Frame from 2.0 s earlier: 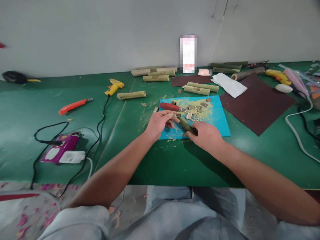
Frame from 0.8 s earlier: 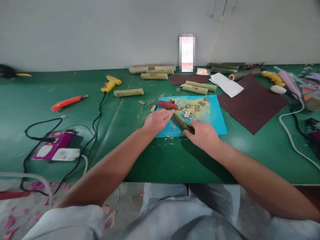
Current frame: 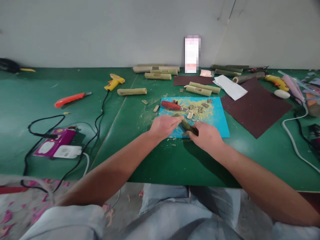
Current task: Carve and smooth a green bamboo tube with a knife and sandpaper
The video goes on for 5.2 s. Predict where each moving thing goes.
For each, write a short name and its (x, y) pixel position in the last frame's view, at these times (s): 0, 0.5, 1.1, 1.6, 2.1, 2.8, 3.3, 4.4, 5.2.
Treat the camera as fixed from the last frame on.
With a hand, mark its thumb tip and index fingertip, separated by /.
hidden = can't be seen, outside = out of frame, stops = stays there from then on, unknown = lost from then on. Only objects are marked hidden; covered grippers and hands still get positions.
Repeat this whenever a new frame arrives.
thin tan strip: (181, 118) (185, 123) (178, 113) (177, 113) (182, 118) (189, 125) (189, 125) (184, 122) (179, 114)

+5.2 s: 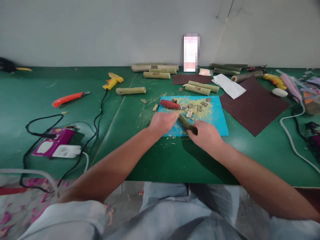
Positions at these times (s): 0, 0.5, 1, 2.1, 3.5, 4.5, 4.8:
left hand: (180, 121)/(183, 117) (180, 120)/(182, 116) (181, 120)/(183, 116) (172, 110)/(175, 106) (176, 117)/(179, 115) (177, 117)/(181, 115) (179, 118)/(182, 117)

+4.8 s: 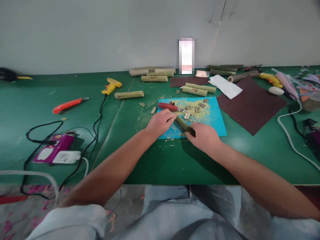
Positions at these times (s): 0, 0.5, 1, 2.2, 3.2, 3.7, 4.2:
thin tan strip: (176, 115) (175, 115) (175, 113) (175, 113) (183, 124) stops
left hand: (178, 121)/(181, 119) (178, 123)/(182, 119) (178, 122)/(181, 119) (178, 121)/(181, 118) (179, 125)/(183, 121) (181, 126)/(185, 122) (181, 126)/(183, 124)

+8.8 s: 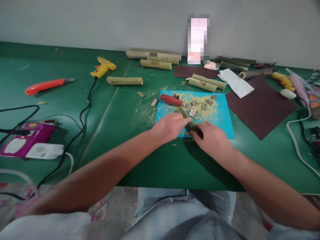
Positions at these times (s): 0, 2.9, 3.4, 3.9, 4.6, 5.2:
thin tan strip: hidden hidden (187, 122) (185, 117) (175, 107) (177, 110)

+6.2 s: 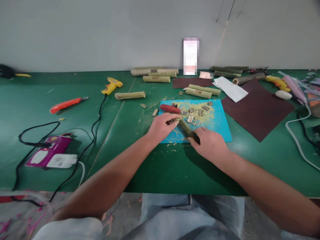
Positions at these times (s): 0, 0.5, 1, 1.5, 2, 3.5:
thin tan strip: (177, 119) (178, 118) (179, 118) (179, 117) (179, 120) (185, 127)
left hand: (178, 122)/(181, 116) (176, 120)/(181, 118) (179, 123)/(182, 120) (179, 123)/(182, 119) (180, 124)/(183, 119) (181, 128)/(184, 123)

